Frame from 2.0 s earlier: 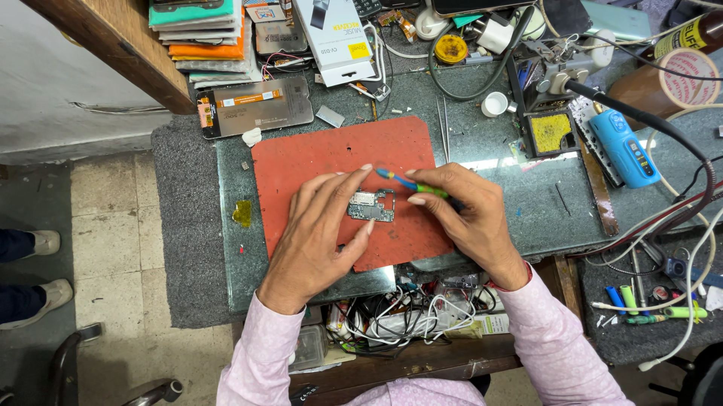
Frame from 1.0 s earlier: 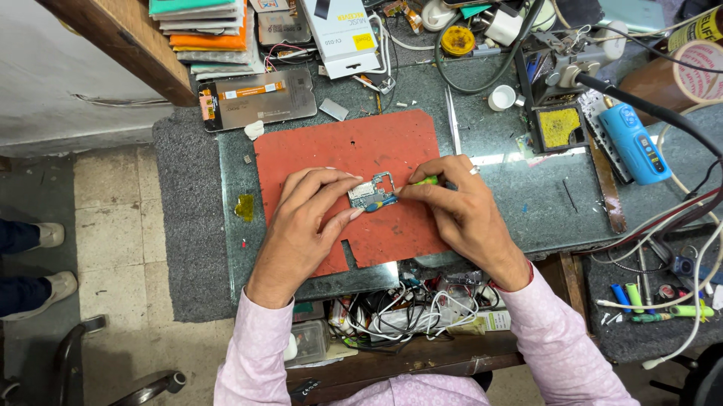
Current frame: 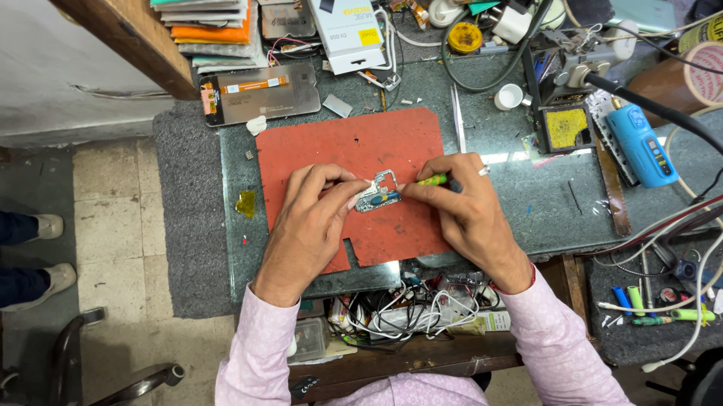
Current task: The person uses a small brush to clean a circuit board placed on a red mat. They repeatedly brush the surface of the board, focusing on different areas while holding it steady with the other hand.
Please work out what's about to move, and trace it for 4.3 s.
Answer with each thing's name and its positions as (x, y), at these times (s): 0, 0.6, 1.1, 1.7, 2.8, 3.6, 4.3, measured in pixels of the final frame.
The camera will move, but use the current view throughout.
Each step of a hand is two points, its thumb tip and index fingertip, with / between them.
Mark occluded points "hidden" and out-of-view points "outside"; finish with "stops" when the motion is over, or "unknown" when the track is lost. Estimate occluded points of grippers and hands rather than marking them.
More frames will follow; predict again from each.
right hand: (441, 198)/(408, 187) (432, 202)/(396, 194) (429, 202)/(393, 194) (431, 198)/(397, 191) (431, 198)/(396, 192) (435, 200)/(397, 189) (437, 196)/(402, 188)

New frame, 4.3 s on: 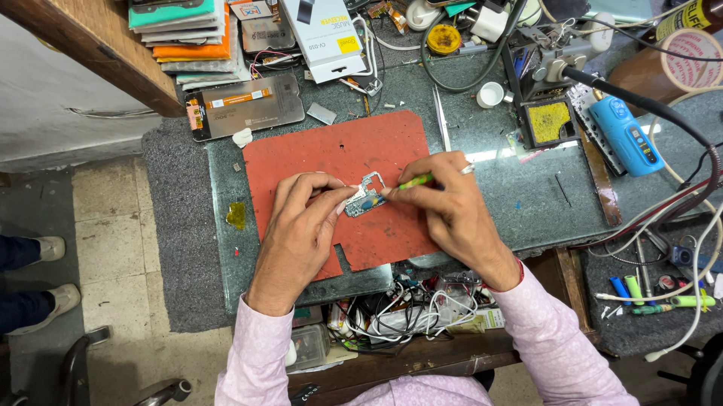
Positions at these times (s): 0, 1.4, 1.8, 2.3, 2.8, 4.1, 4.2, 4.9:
blue and green toothbrush: (404, 186) (398, 194) (403, 184) (401, 187) (397, 190) (391, 194) (386, 200) (395, 190)
right hand: (424, 198)/(389, 192) (422, 200)/(386, 194) (420, 198)/(384, 191) (418, 203)/(379, 197) (419, 201)/(381, 196) (413, 203)/(377, 195) stops

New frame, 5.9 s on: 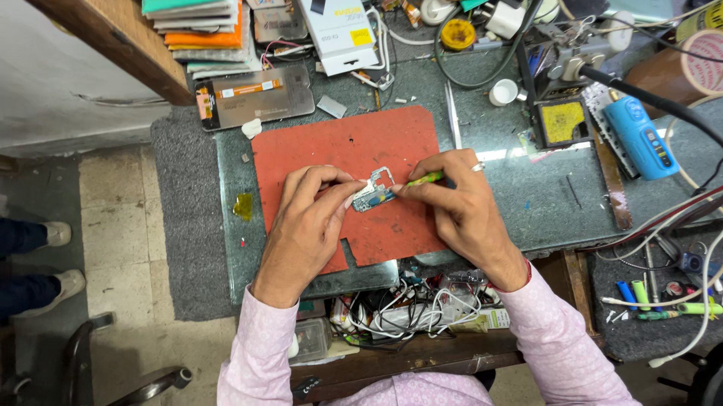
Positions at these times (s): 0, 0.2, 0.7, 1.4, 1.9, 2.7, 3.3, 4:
blue and green toothbrush: (410, 184) (418, 179) (413, 181) (416, 179) (424, 173) (408, 182) stops

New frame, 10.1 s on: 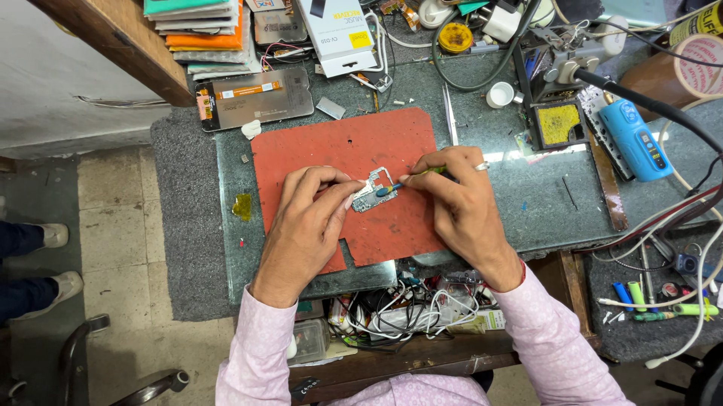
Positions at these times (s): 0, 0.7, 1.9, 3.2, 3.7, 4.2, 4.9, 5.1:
blue and green toothbrush: (417, 176) (414, 181) (416, 179) (404, 185) (418, 178) (418, 177) (409, 179) (402, 185)

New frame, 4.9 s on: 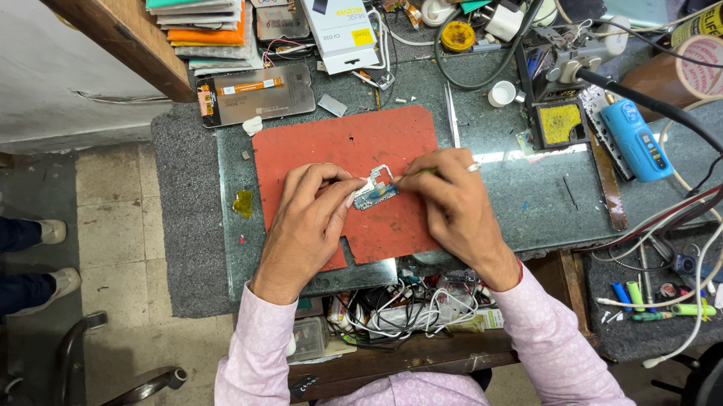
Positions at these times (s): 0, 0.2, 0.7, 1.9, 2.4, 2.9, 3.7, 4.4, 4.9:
blue and green toothbrush: (411, 177) (405, 183) (400, 187) (409, 182) (410, 178) (402, 185) (408, 181) stops

